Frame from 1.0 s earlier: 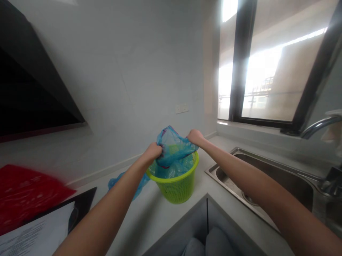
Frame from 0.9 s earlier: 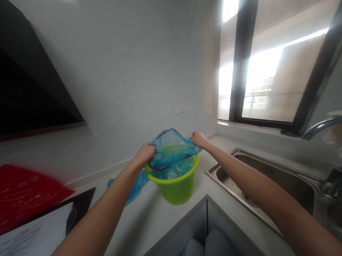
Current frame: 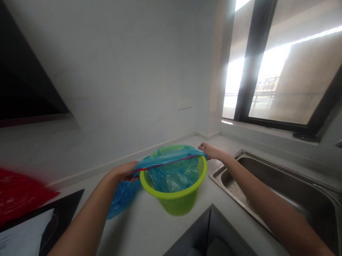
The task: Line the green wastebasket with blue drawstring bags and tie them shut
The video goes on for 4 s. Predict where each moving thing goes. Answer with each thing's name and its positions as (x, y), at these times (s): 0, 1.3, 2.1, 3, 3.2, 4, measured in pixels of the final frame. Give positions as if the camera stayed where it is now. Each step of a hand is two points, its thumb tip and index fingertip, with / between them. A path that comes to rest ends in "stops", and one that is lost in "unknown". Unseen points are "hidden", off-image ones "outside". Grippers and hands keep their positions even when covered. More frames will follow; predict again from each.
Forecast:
blue drawstring bag: (172, 168) (174, 181) (174, 176) (174, 182) (174, 182) (172, 177)
left hand: (147, 168)/(144, 169) (147, 207)/(152, 209) (142, 197)/(143, 194) (139, 188)/(144, 190) unknown
right hand: (199, 151)/(199, 152) (210, 186)/(208, 187) (205, 161)/(206, 163) (211, 156)/(212, 150) (211, 165)/(211, 168) (201, 166)/(200, 171)

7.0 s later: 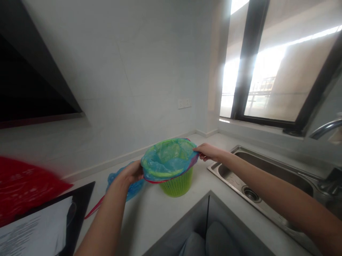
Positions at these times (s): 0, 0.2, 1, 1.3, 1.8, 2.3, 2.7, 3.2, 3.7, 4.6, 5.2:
blue drawstring bag: (170, 161) (174, 159) (177, 162) (177, 161) (178, 158) (176, 158) (177, 155) (179, 152) (176, 150) (175, 149) (173, 147)
right hand: (193, 150)/(200, 155) (197, 147)/(204, 153) (188, 149)/(194, 153) (188, 155)/(192, 156) (191, 132)/(193, 139) (183, 137)/(185, 138) (186, 139)/(186, 137) (189, 130)/(191, 133) (185, 122)/(186, 121) (209, 127)/(212, 127) (210, 125)/(208, 123)

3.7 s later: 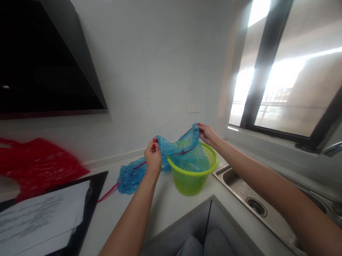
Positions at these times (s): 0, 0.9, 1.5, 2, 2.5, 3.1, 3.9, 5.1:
blue drawstring bag: (184, 151) (184, 150) (183, 147) (186, 145) (198, 160) (198, 160) (203, 160) (187, 154)
left hand: (161, 150)/(158, 150) (151, 147)/(148, 138) (147, 128)/(147, 127) (145, 126)/(143, 124) (196, 142)/(197, 141) (198, 145)/(197, 140) (203, 147)/(203, 144) (169, 136)/(167, 132)
right hand: (196, 126)/(196, 126) (218, 133)/(220, 133) (219, 131)/(217, 129) (230, 128)/(229, 128) (201, 141)/(202, 144) (199, 141)/(192, 143) (201, 138)/(202, 138) (209, 147)/(211, 153)

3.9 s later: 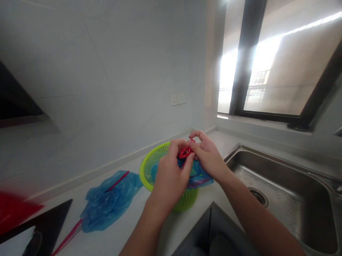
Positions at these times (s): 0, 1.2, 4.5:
blue drawstring bag: (196, 174) (171, 167) hidden
left hand: (193, 155)/(191, 149) (142, 144)/(139, 137) unknown
right hand: (187, 141)/(190, 140) (201, 152)/(205, 160) unknown

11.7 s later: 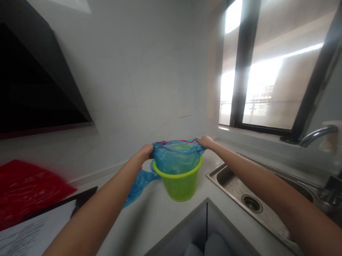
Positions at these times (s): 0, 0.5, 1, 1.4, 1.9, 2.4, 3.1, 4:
blue drawstring bag: (177, 156) (177, 160) (178, 160) (176, 161) (177, 164) (177, 166) (178, 167) (178, 161)
left hand: (157, 144)/(157, 148) (161, 161)/(156, 159) (156, 163)/(159, 157) (149, 164)/(148, 165) (156, 186)/(158, 184) (162, 186)/(164, 184) (159, 174)/(157, 176) (160, 162)/(158, 166)

